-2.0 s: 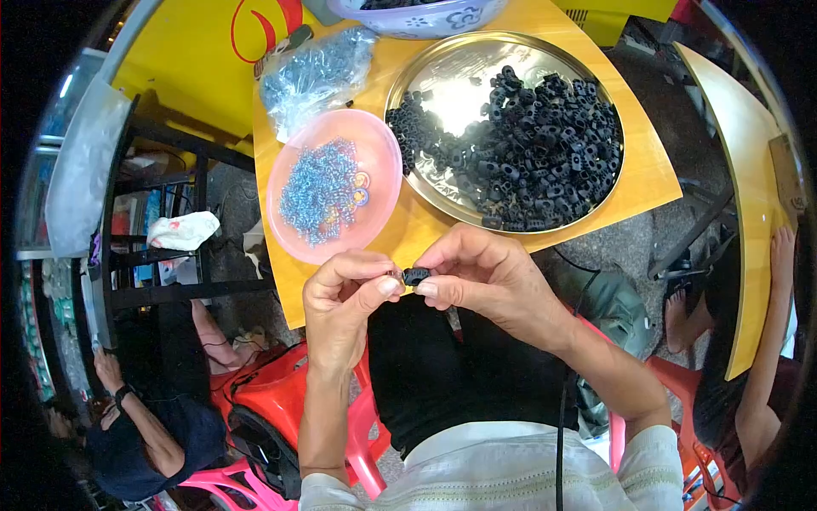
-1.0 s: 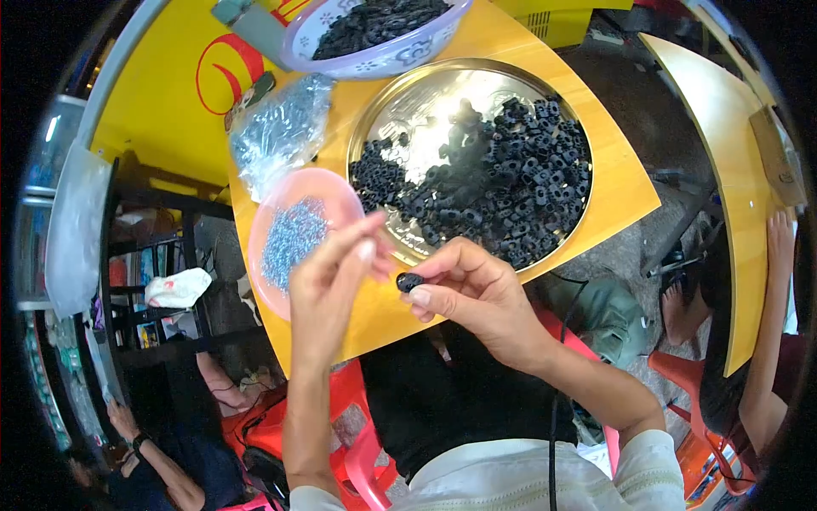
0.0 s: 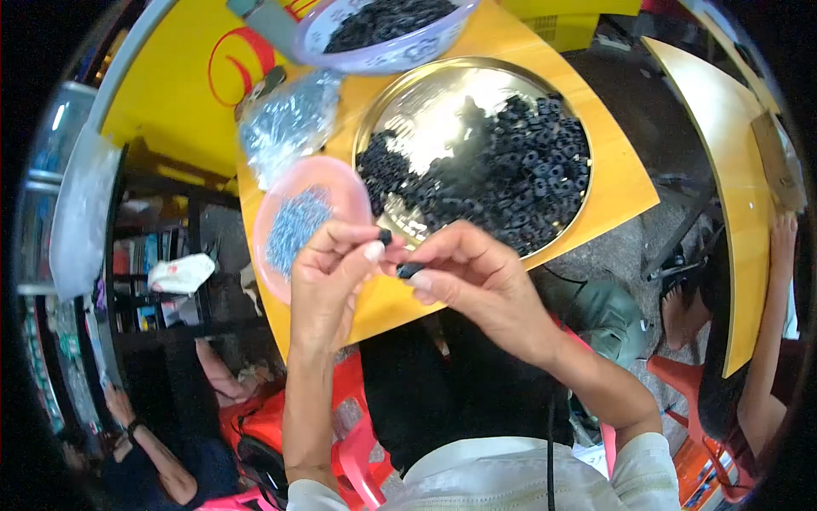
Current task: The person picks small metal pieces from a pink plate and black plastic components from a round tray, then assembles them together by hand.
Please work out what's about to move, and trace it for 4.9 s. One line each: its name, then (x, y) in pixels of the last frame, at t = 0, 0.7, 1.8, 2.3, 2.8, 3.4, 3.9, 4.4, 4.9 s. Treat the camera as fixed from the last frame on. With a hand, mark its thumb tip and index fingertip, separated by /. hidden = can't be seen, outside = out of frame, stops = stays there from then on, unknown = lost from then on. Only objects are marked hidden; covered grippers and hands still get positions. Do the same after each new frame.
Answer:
black plastic cord-lock body: (411, 270) (408, 327) (415, 326) (410, 333) (412, 336) (409, 346) (410, 339) hidden hidden
small black plastic plunger: (386, 236) (392, 332) (403, 327) (393, 335) (398, 337) (394, 349) (400, 340) hidden hidden
left hand: (372, 245)/(373, 230) (378, 337)/(379, 322) (395, 338)/(394, 331) (387, 345)/(383, 326) (395, 347)/(393, 335) (381, 351)/(389, 337) (391, 341)/(393, 319) (383, 329)/(389, 318) (386, 326)/(392, 319)
right hand: (423, 279)/(416, 264) (420, 333)/(411, 319) (421, 332)/(419, 323) (422, 337)/(416, 325) (425, 345)/(416, 329) (421, 351)/(414, 338) (417, 347)/(417, 335) (397, 14)/outside (468, 103)/(484, 95)

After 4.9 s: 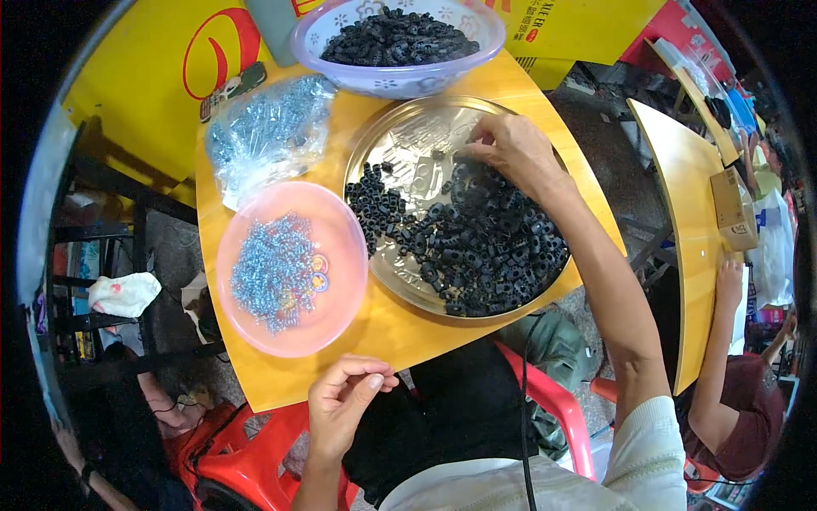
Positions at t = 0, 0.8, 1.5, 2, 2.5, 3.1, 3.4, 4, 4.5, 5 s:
black plastic cord-lock body: hidden (457, 305) (424, 371) (413, 373) (423, 362) (421, 369) (422, 366) (423, 357) (405, 357) (425, 357)
left hand: (377, 377)/(382, 370) (400, 394)/(404, 383) (339, 361)/(342, 344) (292, 262)/(293, 234) (299, 261)/(302, 246) (245, 263)/(249, 241) (259, 275)/(257, 250) (299, 270)/(305, 259) (235, 271)/(239, 255) (271, 289)/(267, 261)
right hand: (468, 147)/(482, 140) (477, 312)/(452, 285) (430, 376)/(424, 358) (419, 382)/(413, 365) (429, 370)/(425, 354) (429, 373)/(425, 357) (430, 371)/(426, 357) (428, 367)/(428, 352) (411, 365)/(409, 348) (433, 362)/(428, 349)

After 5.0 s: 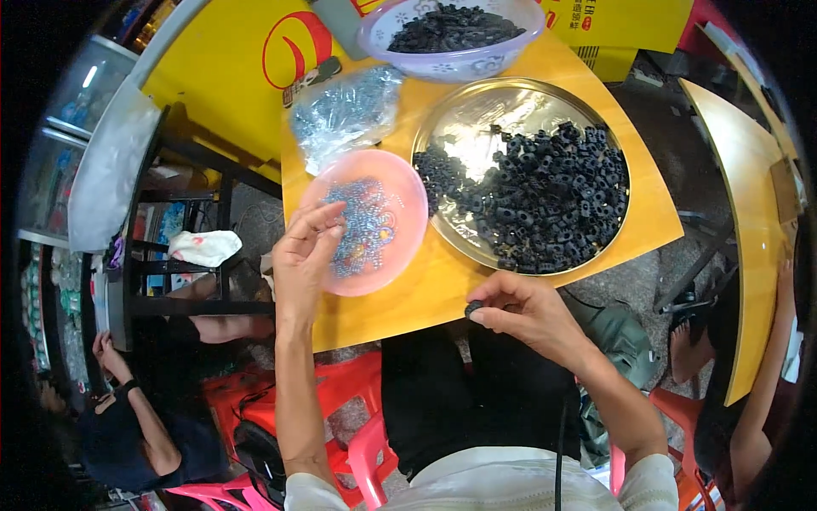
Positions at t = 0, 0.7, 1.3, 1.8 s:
small metal spring: (342, 222) (450, 311) (454, 315) (459, 309)
left hand: (341, 233)/(340, 210) (440, 313)/(448, 291) (443, 322)/(442, 307) (448, 320)/(451, 306)

